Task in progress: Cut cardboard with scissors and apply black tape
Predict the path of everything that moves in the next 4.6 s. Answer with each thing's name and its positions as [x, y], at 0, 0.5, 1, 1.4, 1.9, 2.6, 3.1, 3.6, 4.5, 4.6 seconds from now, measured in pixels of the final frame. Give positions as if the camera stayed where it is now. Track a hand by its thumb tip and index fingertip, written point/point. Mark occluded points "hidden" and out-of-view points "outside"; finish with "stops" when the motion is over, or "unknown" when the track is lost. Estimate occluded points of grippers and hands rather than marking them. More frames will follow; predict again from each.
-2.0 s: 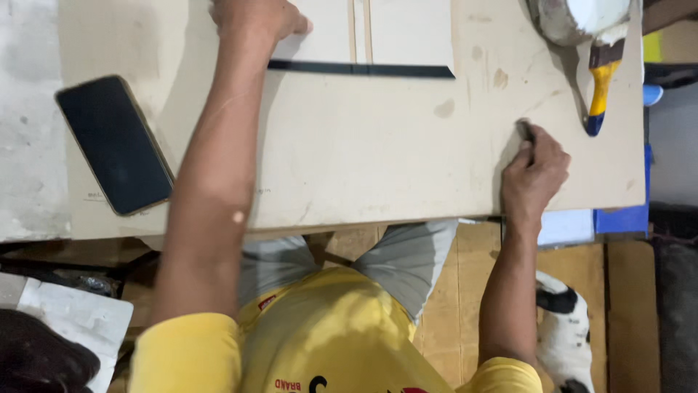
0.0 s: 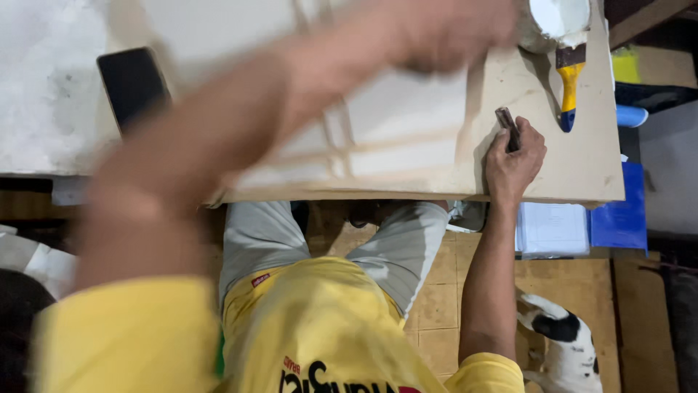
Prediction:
white cardboard book cover with black backing: [316, 76] [347, 128] [351, 119] [353, 133] [353, 130] [349, 132] [351, 124] [350, 108] [342, 106] [343, 108]
white cardboard book cover with black backing: [354, 166] [372, 201] [372, 201] [372, 201] [372, 201] hidden hidden hidden hidden hidden
paintbrush with yellow and blue handle: [569, 79] [569, 79] [569, 79] [569, 79] [569, 79] [569, 79] [569, 79] [569, 79] [430, 182] [408, 190]
left hand: [472, 62]/[464, 73] [256, 156]/[253, 157] [264, 176]/[255, 154] [257, 176]/[254, 159] [256, 174]/[255, 162] [253, 186]/[240, 172] [251, 174]/[232, 174] [252, 159]/[234, 154] [355, 140]/[358, 125] [360, 148]/[359, 129]
right hand: [507, 133]/[518, 119] [475, 143]/[469, 132] [459, 153]/[463, 139] [453, 169]/[458, 157] [450, 172]/[462, 157] [457, 177]/[468, 161] [443, 182]/[463, 166] [504, 123]/[503, 135] [440, 188]/[432, 170] [401, 193]/[409, 180]

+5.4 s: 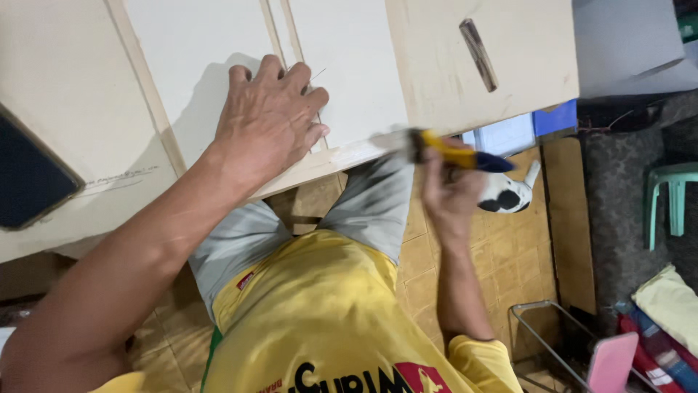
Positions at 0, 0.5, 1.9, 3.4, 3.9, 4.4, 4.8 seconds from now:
white cardboard book cover with black backing: [284, 60] [286, 72] [293, 73] [287, 72] [280, 67] [283, 70] [291, 80]
paintbrush with yellow and blue handle: [445, 151] [293, 217] [206, 234] [431, 142] [467, 147] [575, 59] outside
left hand: [325, 127]/[310, 106] [280, 118]/[310, 109] [285, 116]/[304, 101] [280, 115]/[304, 102] [278, 123]/[304, 100] [272, 114]/[301, 58] [240, 66]/outside
right hand: [430, 151]/[440, 143] [301, 227]/[294, 223] [228, 225]/[230, 228] [408, 142]/[412, 146] [448, 150]/[454, 142] [567, 54]/[564, 50] outside

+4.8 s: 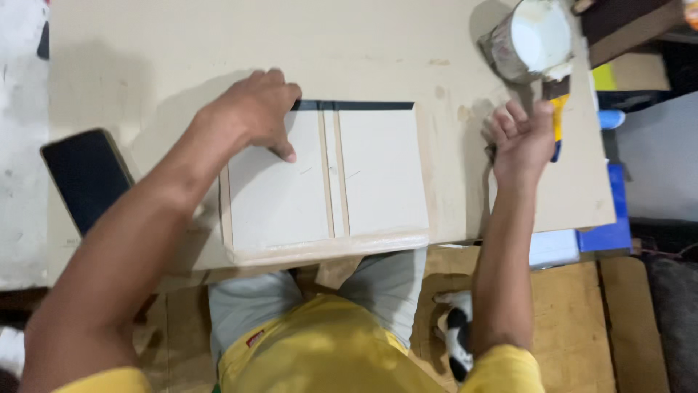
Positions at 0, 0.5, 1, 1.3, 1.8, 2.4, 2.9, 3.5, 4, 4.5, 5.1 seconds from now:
white cardboard book cover with black backing: [329, 175] [347, 161] [331, 167] [339, 215] [321, 134] [318, 119] [316, 119] [318, 120] [314, 123] [315, 123] [306, 128]
flat brown folding tool: [497, 169] [497, 169] [497, 169] [497, 169] [496, 165] [407, 208] [404, 188] [371, 184] [352, 161] [284, 205] [252, 208]
left hand: [292, 161]/[293, 106] [307, 135]/[324, 68] [304, 172]/[287, 182] [286, 261]/[317, 232] [361, 225]/[373, 159] [379, 180]/[383, 139] [372, 172]/[382, 141] [332, 153]/[377, 114] [304, 180]/[306, 136] [291, 158]/[300, 122] [239, 203]/[246, 150]
right hand: [539, 109]/[531, 100] [440, 149]/[475, 92] [433, 143]/[423, 139] [484, 246]/[455, 208] [497, 180]/[515, 152] [414, 220]/[409, 197] [407, 190]/[404, 181] [385, 190]/[379, 170] [358, 176]/[349, 162] [317, 208]/[298, 189] [286, 211]/[269, 187]

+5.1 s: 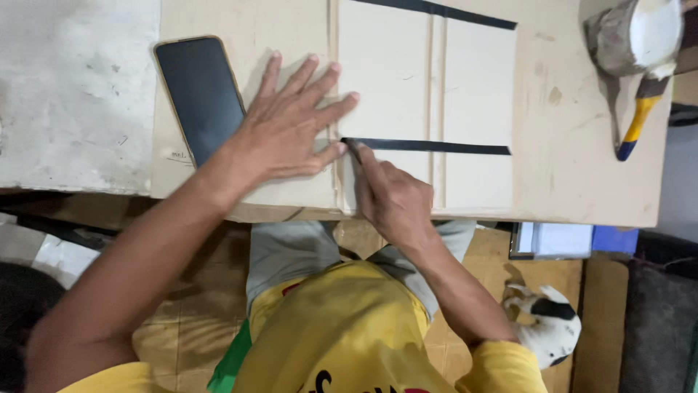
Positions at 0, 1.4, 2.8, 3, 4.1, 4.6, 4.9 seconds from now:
white cardboard book cover with black backing: [447, 180] [447, 180] [447, 180] [447, 180] [447, 180] [436, 134] [418, 111]
flat brown folding tool: [353, 153] [446, 141] [446, 143] [501, 140] [520, 161] [575, 166] [575, 166]
left hand: [343, 146]/[354, 91] [411, 184]/[425, 158] [417, 170]/[427, 153] [415, 168]/[421, 154] unknown
right hand: [381, 162]/[371, 135] [437, 156]/[442, 144] [441, 157]/[445, 138] [485, 153]/[488, 138] [508, 175]/[504, 157] [559, 150]/[588, 136] [500, 157]/[511, 152]

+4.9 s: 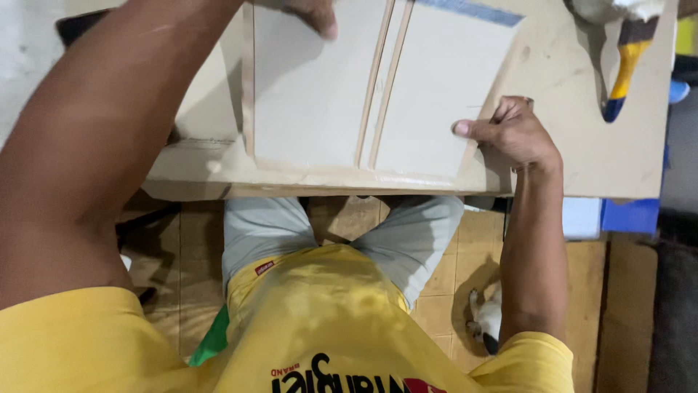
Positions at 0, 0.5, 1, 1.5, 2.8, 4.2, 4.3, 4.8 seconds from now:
white cardboard book cover with black backing: [376, 87] [365, 200] [363, 62] [352, 51] [361, 45] [342, 58] [341, 59] [343, 65]
flat brown folding tool: [528, 132] [528, 132] [499, 149] [477, 162] [394, 133] [352, 113] [320, 152] [348, 120]
right hand: [463, 131]/[474, 124] [475, 189]/[455, 181] [526, 107]/[542, 101] [470, 174]/[472, 156] [393, 136]/[395, 148] [354, 135]/[351, 115] [326, 170]/[330, 178] [356, 136]/[350, 119]

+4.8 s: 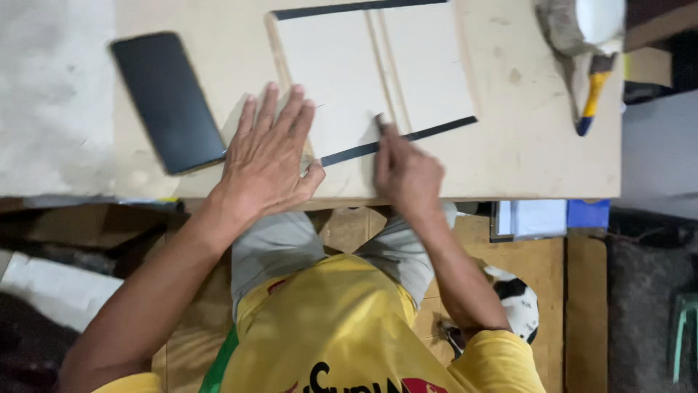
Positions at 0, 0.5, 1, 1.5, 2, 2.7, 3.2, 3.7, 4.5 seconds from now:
white cardboard book cover with black backing: [378, 76] [382, 71] [376, 72] [382, 69] [382, 71] [313, 45] [371, 73] stops
flat brown folding tool: [382, 127] [402, 139] [413, 141] [496, 113] [436, 128] [404, 130] [432, 145] [340, 166] [498, 95]
left hand: [321, 162]/[312, 101] [328, 155]/[322, 101] [383, 168]/[394, 139] [408, 163]/[414, 136] [407, 163]/[414, 137] [329, 185]/[318, 151] [413, 187]/[384, 139] [340, 208]/[327, 180] [338, 168]/[300, 118]
right hand: [389, 141]/[380, 125] [404, 153]/[407, 130] [414, 154]/[418, 137] [493, 130]/[499, 110] [434, 140]/[434, 156] [402, 144]/[406, 124] [434, 153]/[437, 134] [344, 183]/[342, 169] [504, 94]/[519, 82]

